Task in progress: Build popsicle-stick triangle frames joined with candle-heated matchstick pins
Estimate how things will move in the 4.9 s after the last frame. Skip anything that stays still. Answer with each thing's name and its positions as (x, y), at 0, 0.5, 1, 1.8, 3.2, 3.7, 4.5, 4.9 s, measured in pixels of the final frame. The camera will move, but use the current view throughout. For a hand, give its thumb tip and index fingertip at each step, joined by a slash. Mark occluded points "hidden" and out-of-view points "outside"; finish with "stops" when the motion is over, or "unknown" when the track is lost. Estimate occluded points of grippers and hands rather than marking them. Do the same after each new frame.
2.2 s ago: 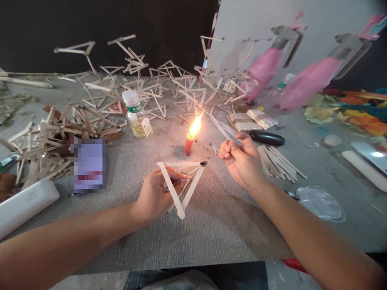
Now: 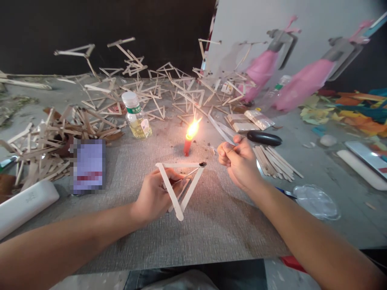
popsicle-stick triangle frame assembly: (180, 184) (171, 186) (170, 180) (175, 189) (175, 192) (177, 198) (178, 199) (175, 192)
left hand: (187, 181)/(186, 186) (186, 184)/(177, 189) (184, 178)/(176, 184) (193, 196)/(183, 199) (195, 204)/(182, 206) (196, 209)/(182, 211) (196, 210)/(183, 212) (191, 201)/(180, 203)
right hand: (220, 143)/(234, 143) (211, 151)/(221, 152) (200, 167)/(198, 174) (196, 171)/(193, 176) (190, 175)/(188, 180) (186, 182)/(188, 184) (185, 183)/(190, 185) (189, 176)/(191, 181)

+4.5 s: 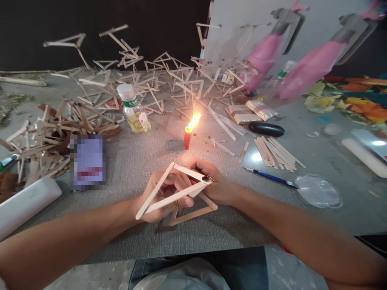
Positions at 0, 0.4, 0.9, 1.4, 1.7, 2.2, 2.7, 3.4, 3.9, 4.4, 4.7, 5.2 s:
popsicle-stick triangle frame assembly: (178, 192) (175, 185) (175, 185) (171, 180) (171, 180) (171, 181) (172, 182) (176, 180) (178, 185) (179, 190) stops
left hand: (197, 202)/(183, 204) (192, 193)/(181, 195) (192, 193)/(181, 197) (189, 185)/(184, 186) (189, 185)/(184, 186) (190, 189)/(184, 189) (192, 188)/(183, 189) (193, 183)/(188, 186) (186, 180)/(186, 183) stops
right hand: (186, 176)/(190, 178) (189, 168)/(191, 174) (189, 168)/(192, 173) (193, 165)/(195, 166) (192, 168)/(197, 169) (193, 168)/(198, 170) (194, 167)/(196, 166) (220, 169)/(214, 165) (220, 173)/(215, 169) (230, 186)/(214, 173) (228, 189)/(216, 174) (227, 193)/(214, 176)

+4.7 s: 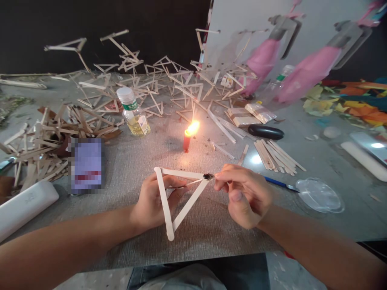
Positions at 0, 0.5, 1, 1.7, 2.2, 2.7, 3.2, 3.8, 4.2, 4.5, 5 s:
popsicle-stick triangle frame assembly: (178, 194) (179, 193) (179, 192) (175, 186) (176, 186) (177, 188) stops
right hand: (229, 194)/(216, 179) (227, 198)/(214, 181) (219, 197)/(211, 178) (213, 180)/(218, 184) (220, 183)/(210, 177) (217, 189)/(206, 177) (216, 191)/(204, 176) (218, 198)/(209, 185) (223, 178)/(223, 182) (216, 181)/(213, 177) (215, 178)/(215, 185)

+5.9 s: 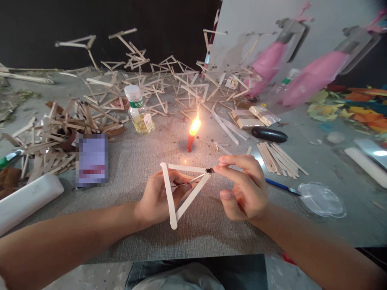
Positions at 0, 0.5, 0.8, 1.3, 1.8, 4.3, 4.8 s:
right hand: (224, 189)/(214, 170) (228, 177)/(231, 177) (233, 174)/(227, 177) (230, 172)/(232, 167) (228, 182)/(225, 182) unknown

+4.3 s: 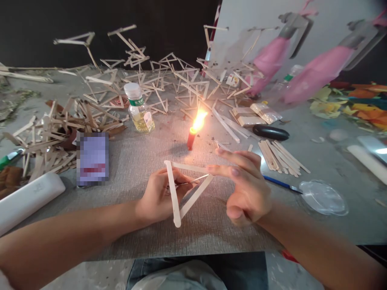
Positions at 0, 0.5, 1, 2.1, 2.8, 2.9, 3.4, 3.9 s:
left hand: (194, 184)/(193, 188) (195, 185)/(195, 190) (194, 185)/(191, 191) (192, 185)/(191, 193) (194, 186)/(190, 193) (195, 186)/(192, 193) (194, 188)/(189, 193) (195, 188)/(190, 195)

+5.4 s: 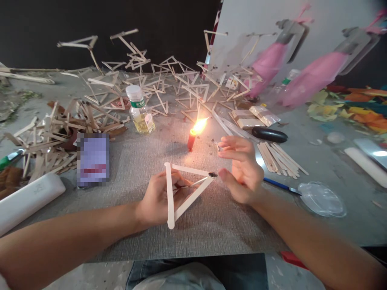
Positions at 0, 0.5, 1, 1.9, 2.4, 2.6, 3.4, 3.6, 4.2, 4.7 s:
right hand: (221, 170)/(218, 159) (215, 181)/(210, 178) (213, 183)/(209, 174) (231, 169)/(229, 169) (239, 162)/(236, 175) (221, 171)/(217, 162) (226, 171)/(224, 169) (234, 171)/(228, 179) (222, 177)/(213, 174) (229, 181)/(221, 182)

